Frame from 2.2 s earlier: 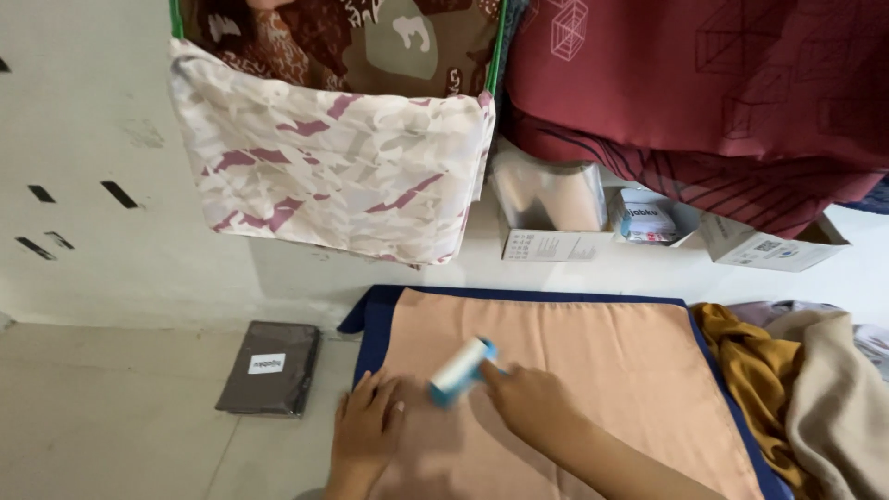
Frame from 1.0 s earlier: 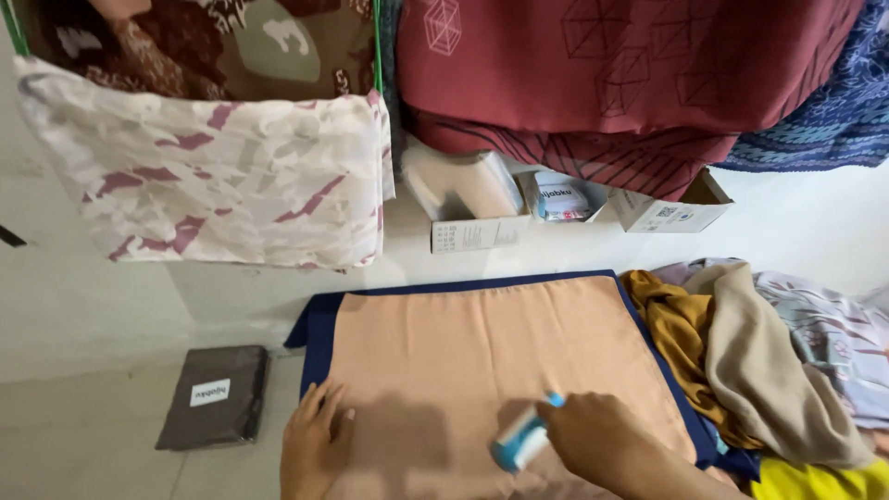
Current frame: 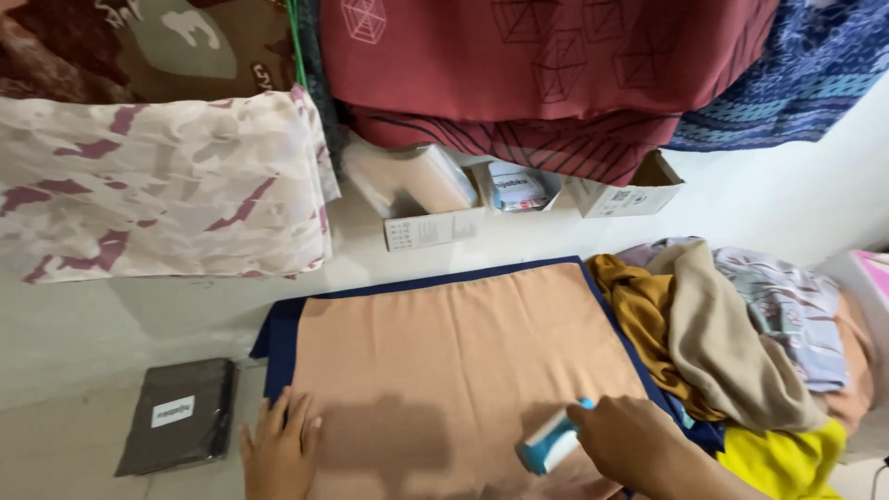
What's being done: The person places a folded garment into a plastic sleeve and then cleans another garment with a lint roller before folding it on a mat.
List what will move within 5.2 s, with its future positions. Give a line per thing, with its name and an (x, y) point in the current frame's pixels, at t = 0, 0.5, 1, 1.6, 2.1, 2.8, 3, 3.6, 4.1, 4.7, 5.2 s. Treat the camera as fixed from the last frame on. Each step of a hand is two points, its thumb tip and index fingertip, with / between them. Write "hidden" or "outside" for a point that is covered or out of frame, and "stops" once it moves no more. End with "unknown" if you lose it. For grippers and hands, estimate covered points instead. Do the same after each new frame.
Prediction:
blue and white lint roller: (557, 437) (490, 287) (584, 434) (536, 288) (600, 389) (586, 323) (636, 419) (560, 270) (628, 384) (457, 421) (446, 408)
left hand: (320, 425)/(306, 394) (368, 427)/(346, 390) (366, 434)/(344, 393) (364, 428)/(342, 389) (361, 432)/(340, 393) (361, 433)/(339, 392) (362, 432)/(340, 392) (361, 428)/(340, 390) (362, 428)/(340, 389) (325, 431)/(314, 399) (325, 428)/(311, 397)
right hand: (590, 427)/(588, 419) (512, 310)/(515, 284) (618, 420)/(623, 417) (559, 311)/(563, 287) (638, 387)/(642, 384) (615, 338)/(616, 318) (671, 420)/(667, 405) (585, 289)/(589, 271) (662, 387)/(656, 369) (499, 426)/(472, 398) (500, 400)/(459, 381)

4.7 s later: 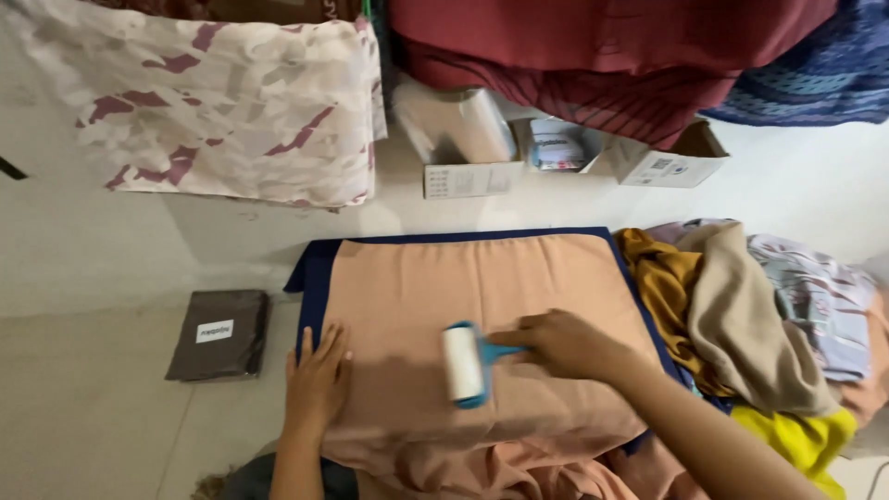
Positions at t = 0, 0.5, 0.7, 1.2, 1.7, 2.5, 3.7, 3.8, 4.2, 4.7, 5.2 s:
blue and white lint roller: (474, 361) (464, 348) (565, 340) (680, 351) (740, 149) (712, 154) stops
peach cloth garment: (486, 347) (486, 347) (486, 347) (486, 347) (486, 347) (486, 347) (486, 347) (486, 347) (486, 347) (493, 366) (506, 335)
left hand: (350, 357)/(342, 328) (350, 355)/(339, 326) (349, 360)/(340, 329) (345, 360)/(337, 328) (341, 338)/(337, 319) (333, 346)/(328, 326) (321, 446)/(319, 446) (326, 445)/(323, 439) (326, 447)/(316, 445) (293, 414)/(304, 410) (279, 237)/(286, 246)
right hand: (515, 365)/(492, 339) (517, 346)/(479, 325) (620, 345)/(584, 322) (731, 357)/(702, 332) (744, 187)/(764, 157) (717, 301)/(695, 300) (650, 407)/(648, 410) (646, 408)/(635, 403) (643, 417)/(642, 415) (692, 388)/(675, 387) (699, 204)/(695, 212)

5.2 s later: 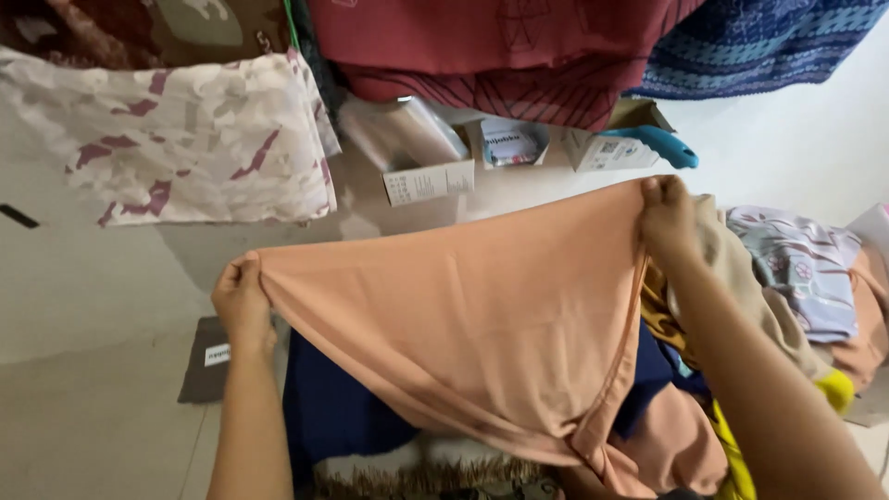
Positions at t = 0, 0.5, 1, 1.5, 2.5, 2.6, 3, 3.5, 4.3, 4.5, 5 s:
peach cloth garment: (479, 326) (477, 308) (471, 316) (472, 313) (475, 325) (474, 326) (478, 325) (465, 334) (466, 336) (463, 321) (463, 321)
left hand: (251, 255)/(258, 262) (317, 253)/(314, 255) (327, 262)/(322, 266) (320, 288)/(302, 275) (401, 401)/(388, 422) (399, 405)/(390, 420) (386, 404)/(379, 426) (317, 416)/(321, 421) (310, 420)/(294, 400) (334, 402)/(321, 376) (353, 357)/(317, 332)
right hand: (649, 179)/(648, 187) (593, 206)/(599, 208) (576, 215)/(586, 220) (623, 230)/(627, 233) (633, 339)/(643, 343) (645, 336)/(652, 341) (639, 339)/(654, 342) (640, 346)/(648, 349) (659, 335)/(668, 330) (630, 318)/(635, 305) (600, 323)/(608, 286)

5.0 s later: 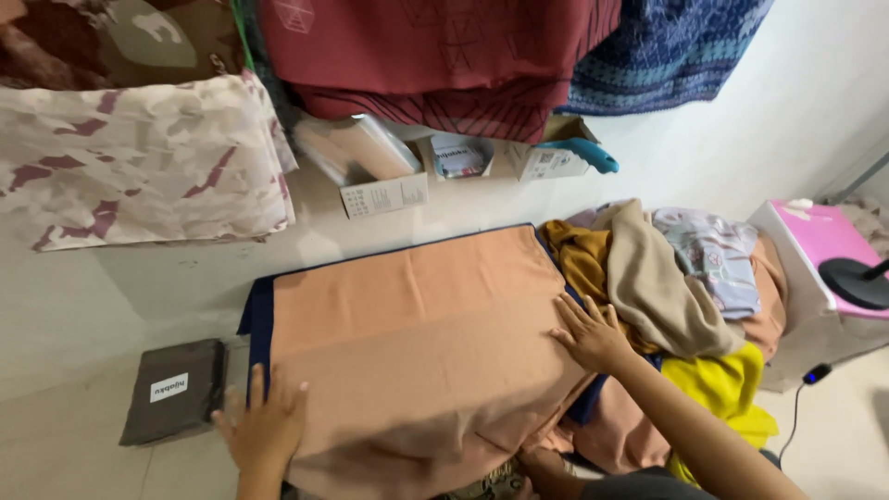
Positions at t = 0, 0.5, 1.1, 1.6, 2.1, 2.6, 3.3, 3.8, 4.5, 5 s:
blue and white lint roller: (581, 150) (581, 150) (581, 150) (573, 112) (449, 327) (302, 386) (415, 375) (294, 279) (407, 321) (372, 273)
left hand: (310, 390)/(271, 367) (385, 352)/(373, 321) (255, 344)/(225, 318) (210, 368)/(195, 357) (213, 362)/(204, 350) (201, 367)/(202, 354) (304, 364)/(273, 341) stops
right hand: (551, 335)/(556, 299) (425, 345)/(412, 313) (605, 189)/(602, 187) (594, 132)/(602, 119) (512, 322)/(498, 312) (343, 381)/(319, 368) (446, 386)/(432, 354) (322, 298)/(312, 268) (433, 334)/(432, 319) (400, 292)/(393, 267)

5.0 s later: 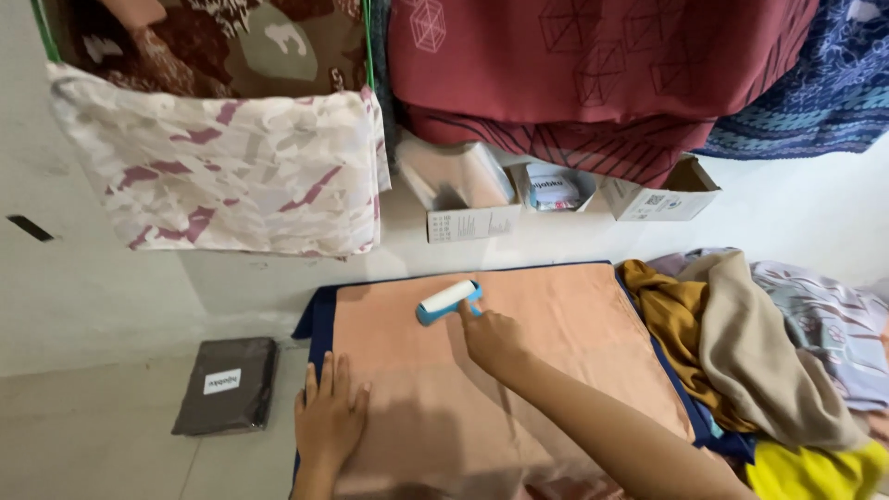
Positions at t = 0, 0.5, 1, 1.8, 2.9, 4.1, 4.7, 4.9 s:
blue and white lint roller: (451, 303) (553, 441) (479, 288) (575, 413) (604, 437) (619, 426) (573, 275) (590, 298)
right hand: (476, 326)/(471, 298) (587, 441)/(579, 427) (502, 309)/(502, 282) (610, 416)/(604, 404) (640, 445)/(640, 430) (659, 438)/(651, 417) (595, 298)/(597, 278) (616, 321)/(619, 302)

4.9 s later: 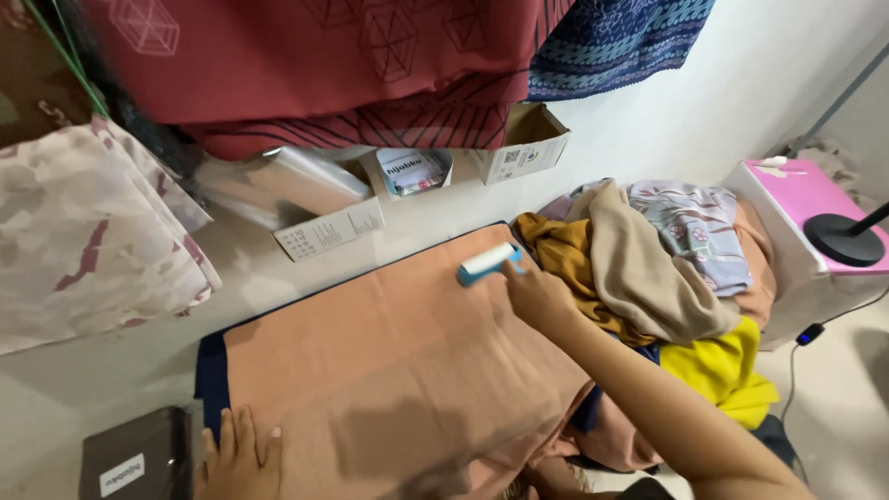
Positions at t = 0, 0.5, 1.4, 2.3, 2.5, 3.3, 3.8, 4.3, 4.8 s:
blue and white lint roller: (490, 265) (564, 368) (548, 301) (411, 364) (334, 410) (566, 286) (382, 432) (429, 414) (583, 342)
left hand: (280, 437)/(242, 414) (283, 435)/(249, 416) (289, 437)/(254, 418) (294, 440)/(270, 410) (287, 441)/(269, 410) (285, 442)/(267, 411) (288, 450)/(278, 420) (294, 452)/(285, 419) (297, 453)/(285, 421)
right hand: (517, 282)/(515, 263) (594, 361)/(593, 356) (573, 307)/(571, 298) (454, 346)/(420, 337) (376, 381)/(345, 378) (622, 276)/(583, 269) (426, 407)/(403, 398) (472, 399)/(446, 396) (626, 337)/(597, 327)

